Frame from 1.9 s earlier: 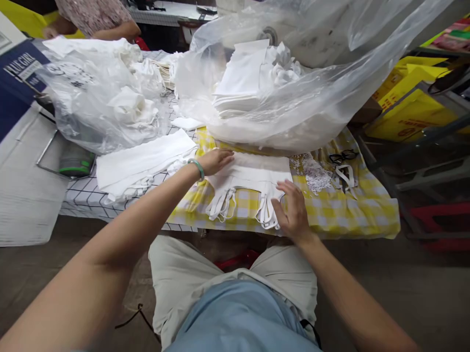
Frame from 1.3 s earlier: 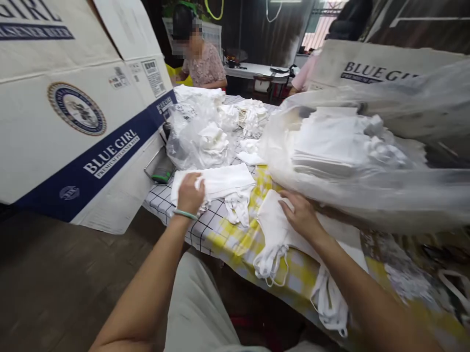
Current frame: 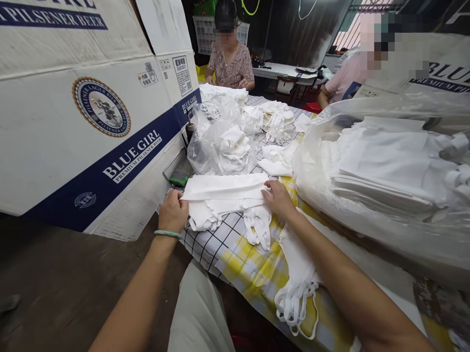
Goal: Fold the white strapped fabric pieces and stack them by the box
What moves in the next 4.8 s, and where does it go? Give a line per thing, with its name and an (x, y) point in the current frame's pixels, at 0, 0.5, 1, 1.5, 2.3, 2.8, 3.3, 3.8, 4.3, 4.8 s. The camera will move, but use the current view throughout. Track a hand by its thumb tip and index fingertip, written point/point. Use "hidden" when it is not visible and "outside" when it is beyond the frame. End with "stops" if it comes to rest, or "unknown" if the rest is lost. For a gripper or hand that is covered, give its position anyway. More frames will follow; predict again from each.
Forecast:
white strapped fabric top: (224, 189) (220, 192) (221, 178) hidden (346, 278) (344, 269) (339, 266) (347, 278) (342, 276) (339, 273)
left hand: (182, 203)/(183, 199) (187, 188)/(184, 192) (172, 178)/(166, 175) outside/(272, 306) (312, 237)/(303, 225) (304, 219)/(302, 211) (323, 247)/(320, 223) (301, 341)/(301, 333) (289, 321)/(283, 325) (300, 342)/(300, 341)
right hand: (265, 190)/(264, 186) (252, 178)/(258, 180) (282, 160)/(283, 159) unknown

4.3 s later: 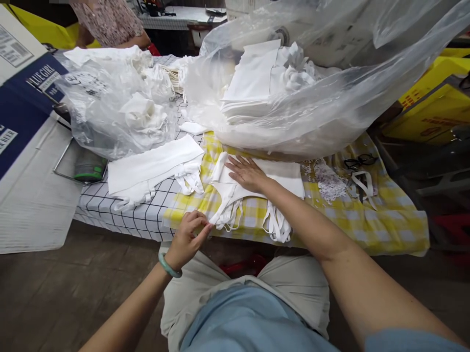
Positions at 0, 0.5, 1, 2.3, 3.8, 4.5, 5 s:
white strapped fabric top: (154, 165) (154, 165) (154, 165) (141, 162) (138, 162) (79, 198) (258, 207)
left hand: (209, 223)/(208, 229) (220, 231)/(222, 231) (137, 204)/(141, 200) (97, 191)/(97, 186) (92, 166)/(87, 167) outside (200, 175)/(197, 174)

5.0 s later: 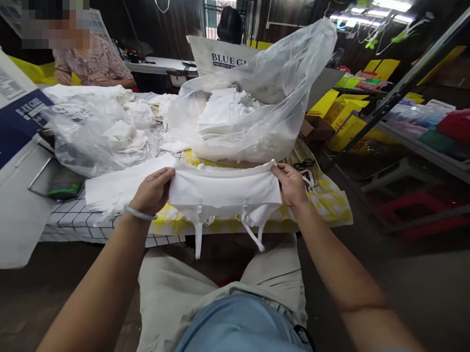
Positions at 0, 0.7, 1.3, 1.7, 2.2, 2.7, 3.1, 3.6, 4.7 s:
white strapped fabric top: (225, 190) (230, 182) (230, 181) (230, 181) (228, 180) (232, 180) (229, 181) (226, 179) (230, 178)
left hand: (180, 170)/(178, 171) (201, 170)/(197, 165) (200, 170)/(197, 173) (204, 174)/(199, 174) (199, 170)/(196, 171) (209, 176)/(209, 166) (211, 181)/(211, 169) (248, 207)/(243, 209) (245, 214)/(250, 211)
right hand: (272, 165)/(271, 166) (260, 170)/(259, 165) (258, 170)/(257, 165) (258, 170)/(258, 165) (258, 169)/(258, 164) (262, 170)/(260, 164) (251, 181)/(251, 171) (242, 176)/(240, 169) (243, 176)/(241, 169)

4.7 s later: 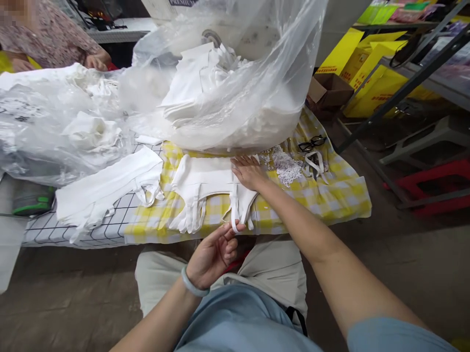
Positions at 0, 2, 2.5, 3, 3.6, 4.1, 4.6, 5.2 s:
white strapped fabric top: (213, 177) (196, 179) (196, 179) (196, 179) hidden hidden hidden hidden
white strapped fabric top: (109, 185) (97, 182) outside outside (210, 181) (214, 176) (210, 178) (210, 178)
left hand: (230, 226)/(237, 222) (56, 189)/(49, 189) outside unknown
right hand: (233, 170)/(231, 160) (115, 148)/(121, 151) (15, 110)/(43, 123) (177, 151)/(184, 146) (255, 157)/(255, 160) (252, 160)/(253, 156) (240, 167)/(242, 156) (141, 154)/(142, 153)

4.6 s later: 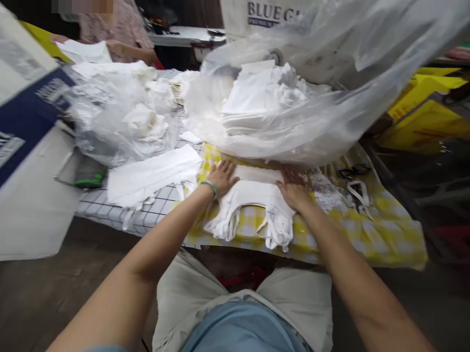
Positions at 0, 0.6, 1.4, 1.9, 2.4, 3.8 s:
white strapped fabric top: (153, 174) (153, 174) (144, 171) (46, 165) hidden (260, 187)
left hand: (239, 175)/(237, 162) (111, 181)/(106, 181) (114, 174)/(106, 174) (9, 154)/(6, 153) (44, 200)/(54, 194) (236, 170)/(236, 160)
right hand: (279, 182)/(282, 171) (191, 152)/(190, 151) (178, 146)/(182, 146) (148, 111)/(154, 113) (388, 182)/(360, 163) (280, 179)/(280, 168)

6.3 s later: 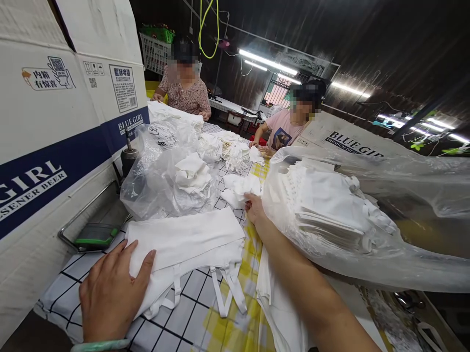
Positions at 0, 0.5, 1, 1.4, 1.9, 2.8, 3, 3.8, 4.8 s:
white strapped fabric piece: (235, 198) (233, 217) outside hidden hidden hidden hidden hidden outside
left hand: (150, 251)/(137, 242) (150, 252)/(139, 242) (234, 301)/(246, 309) outside unknown
right hand: (245, 194)/(249, 196) (241, 219)/(245, 205) outside/(251, 313) outside unknown

